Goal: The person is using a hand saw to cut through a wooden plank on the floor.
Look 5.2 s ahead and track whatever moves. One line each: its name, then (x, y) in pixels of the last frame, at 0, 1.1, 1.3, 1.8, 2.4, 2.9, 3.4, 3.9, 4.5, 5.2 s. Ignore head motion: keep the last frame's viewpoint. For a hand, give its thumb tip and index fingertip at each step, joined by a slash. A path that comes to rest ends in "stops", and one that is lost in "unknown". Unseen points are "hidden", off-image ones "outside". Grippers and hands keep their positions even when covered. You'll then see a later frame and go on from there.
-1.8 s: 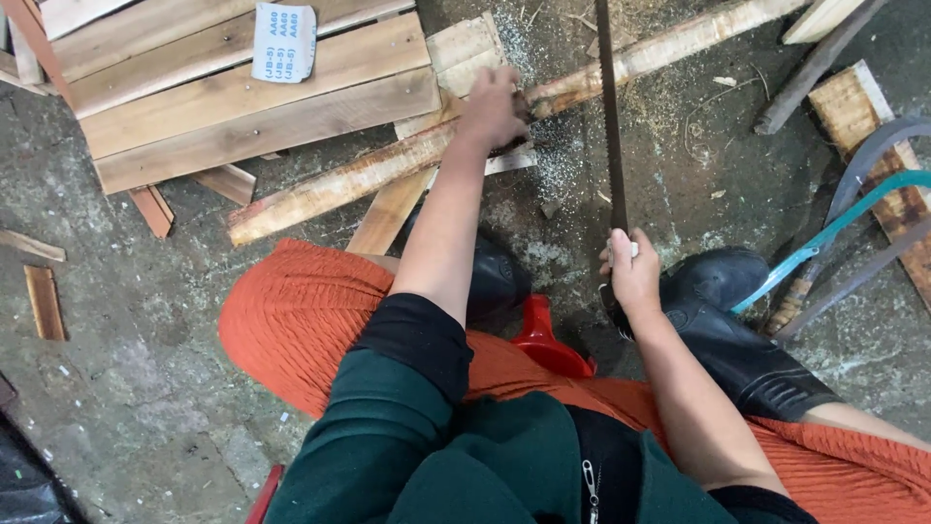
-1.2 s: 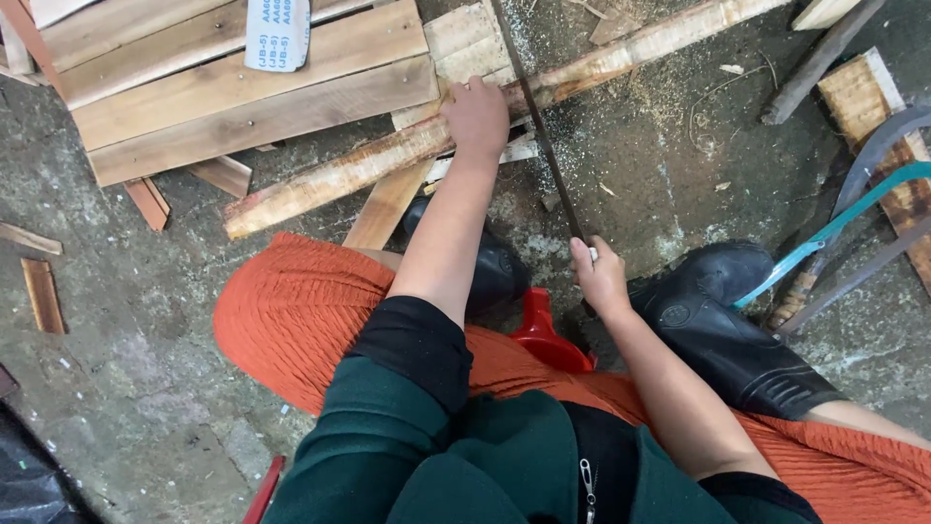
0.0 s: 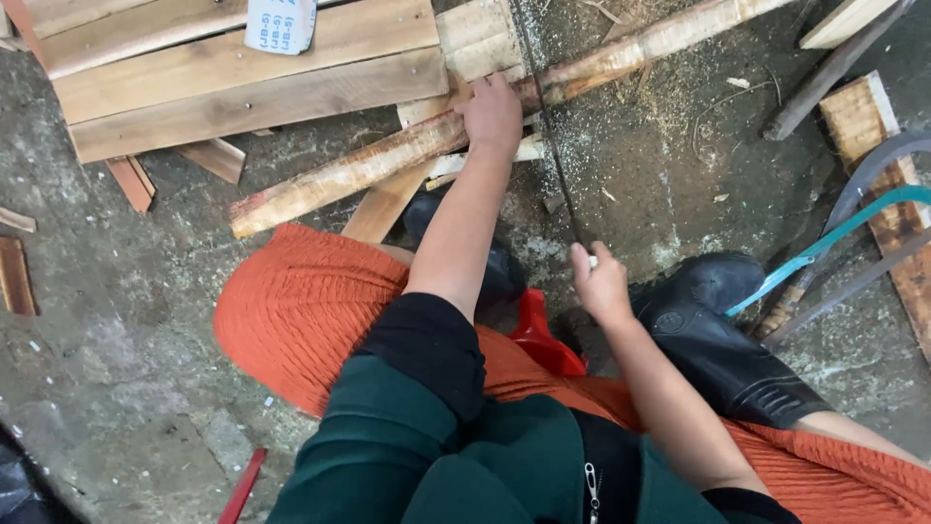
hand saw: (554, 153) (524, 65) (551, 141) (533, 88) (535, 102) (529, 76) (528, 63) (540, 92) (526, 72) (531, 77)
right hand: (578, 251)/(580, 257) (549, 160)/(568, 168) (574, 236)/(592, 242) (553, 182)/(572, 193) (553, 196)/(567, 208) (543, 174)/(555, 186) (550, 159)/(563, 168) (553, 181)/(573, 190) (547, 161)/(560, 175) (554, 171)/(565, 180)

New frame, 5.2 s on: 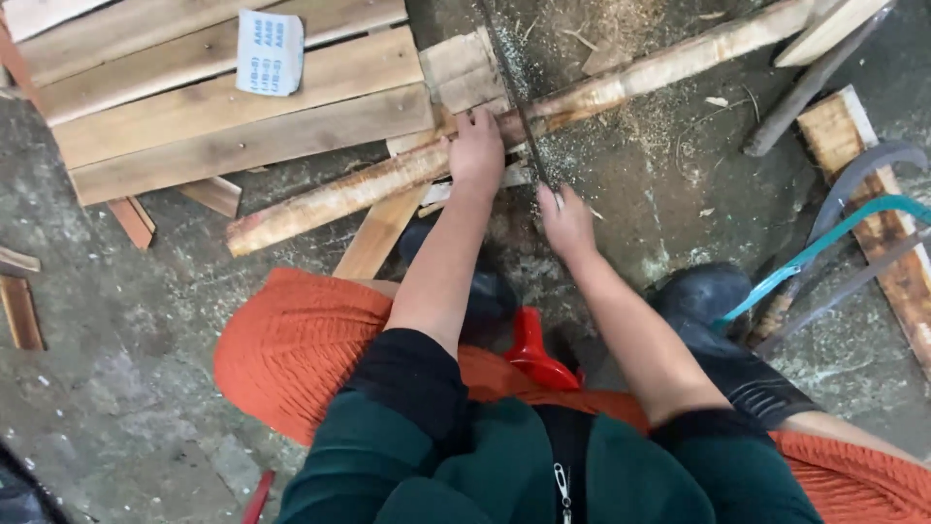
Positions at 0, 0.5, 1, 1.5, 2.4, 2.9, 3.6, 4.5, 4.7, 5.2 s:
hand saw: (516, 99) (511, 77) (513, 87) (518, 105) (542, 173) (546, 176) (525, 97) (635, 170) stops
long narrow wooden plank: (524, 122) (526, 121) (526, 119) (526, 123) (523, 114) (528, 116) (530, 115) (521, 116) (521, 131) (539, 154)
left hand: (484, 136)/(481, 123) (488, 128)/(486, 122) (484, 140)/(481, 129) (483, 138)/(481, 125) (485, 128)/(485, 114) (489, 127)/(488, 119) (491, 129)/(491, 117) (510, 157)/(504, 123) (508, 147)/(504, 156) (521, 182)/(519, 171)
right hand: (541, 188)/(554, 196) (533, 167)/(551, 175) (535, 179)/(548, 186) (536, 189)/(551, 195) (569, 268)/(582, 265) (563, 266)/(579, 264) (542, 180)/(558, 187) (643, 260)/(635, 274) (650, 257)/(637, 265) (648, 252)/(631, 258)

